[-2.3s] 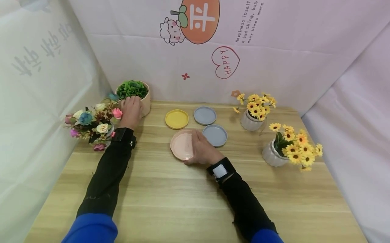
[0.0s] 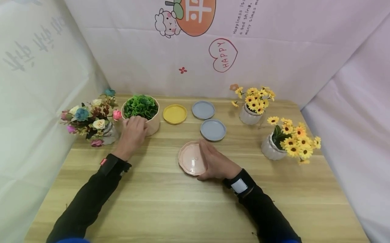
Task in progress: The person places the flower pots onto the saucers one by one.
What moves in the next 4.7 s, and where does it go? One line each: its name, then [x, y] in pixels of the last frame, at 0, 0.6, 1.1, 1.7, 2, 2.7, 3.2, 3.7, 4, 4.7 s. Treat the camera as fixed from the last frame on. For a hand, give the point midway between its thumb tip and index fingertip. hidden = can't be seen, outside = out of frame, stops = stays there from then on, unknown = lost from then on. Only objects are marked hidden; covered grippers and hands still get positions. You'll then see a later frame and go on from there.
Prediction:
pink saucer: [194, 158] [194, 158] [194, 157] [193, 157] [197, 161] [200, 166] [198, 169] stops
pink pot with green plant: [142, 115] [148, 125] [160, 130] [173, 130] [189, 139] [196, 147] stops
left hand: [150, 127] [156, 140] [166, 148] [178, 152] [191, 159] [198, 165] [194, 154] [192, 144] stops

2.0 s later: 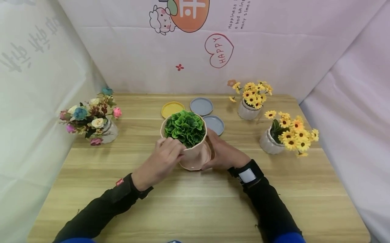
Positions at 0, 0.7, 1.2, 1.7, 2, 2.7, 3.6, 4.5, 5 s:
pink saucer: [194, 157] [197, 162] [196, 164] [194, 166] [194, 166] [193, 166] [181, 163] [167, 159] [162, 156]
pink pot with green plant: [185, 135] [193, 143] [195, 143] [193, 143] [193, 143] [193, 143] [178, 140] [163, 137] [157, 135]
left hand: [188, 155] [196, 161] [191, 150] [190, 140] [190, 140] [189, 140] [176, 138] [159, 134] [152, 131]
right hand: [205, 146] [206, 146] [210, 140] [206, 140] [202, 142] [202, 143] [188, 140] [172, 136] [167, 133]

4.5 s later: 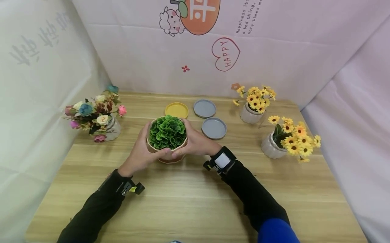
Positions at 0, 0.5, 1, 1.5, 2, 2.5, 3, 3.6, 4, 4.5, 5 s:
pink saucer: [171, 159] [167, 156] [163, 153] [160, 150] [158, 147] [156, 144] [154, 140] [153, 135] [152, 132] [151, 130] [151, 128]
pink pot with green plant: [168, 136] [162, 135] [159, 132] [156, 129] [153, 126] [151, 123] [149, 120] [147, 115] [147, 112] [146, 109] [147, 108]
left hand: [164, 133] [157, 130] [153, 128] [150, 124] [147, 121] [146, 119] [144, 115] [144, 110] [143, 108] [142, 105] [142, 104]
right hand: [177, 136] [171, 133] [168, 129] [166, 126] [163, 123] [161, 120] [159, 116] [158, 112] [158, 109] [157, 106] [157, 105]

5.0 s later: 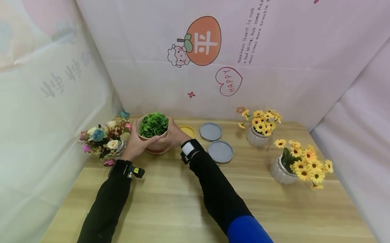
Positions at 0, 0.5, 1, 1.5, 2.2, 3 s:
pink saucer: [158, 149] [158, 147] [158, 147] [157, 143] [157, 139] [157, 136]
pink pot with green plant: [154, 130] [154, 129] [153, 128] [153, 125] [153, 121] [153, 121]
left hand: [150, 126] [150, 125] [150, 124] [150, 121] [150, 116] [153, 123]
right hand: [164, 127] [164, 126] [165, 125] [163, 123] [162, 118] [173, 123]

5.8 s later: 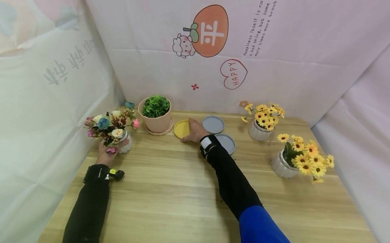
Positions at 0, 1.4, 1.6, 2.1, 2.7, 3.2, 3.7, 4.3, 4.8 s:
yellow saucer: [185, 129] [184, 136] [184, 138] [184, 141] [185, 145] [186, 149] [187, 152] [188, 156] [190, 160]
right hand: [188, 129] [188, 136] [188, 137] [189, 140] [190, 145] [190, 148] [191, 151] [193, 156] [195, 159]

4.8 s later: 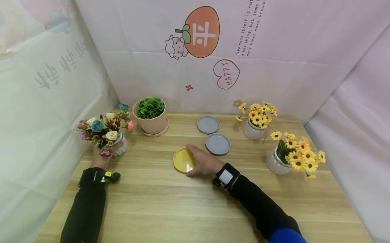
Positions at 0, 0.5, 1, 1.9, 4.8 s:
yellow saucer: [185, 160] [188, 163] [192, 166] [199, 171] [200, 171]
white pot with multicolored roses: [110, 134] [110, 134] [109, 134] [110, 134] [122, 148]
left hand: [117, 135] [117, 136] [117, 135] [119, 134] [134, 148]

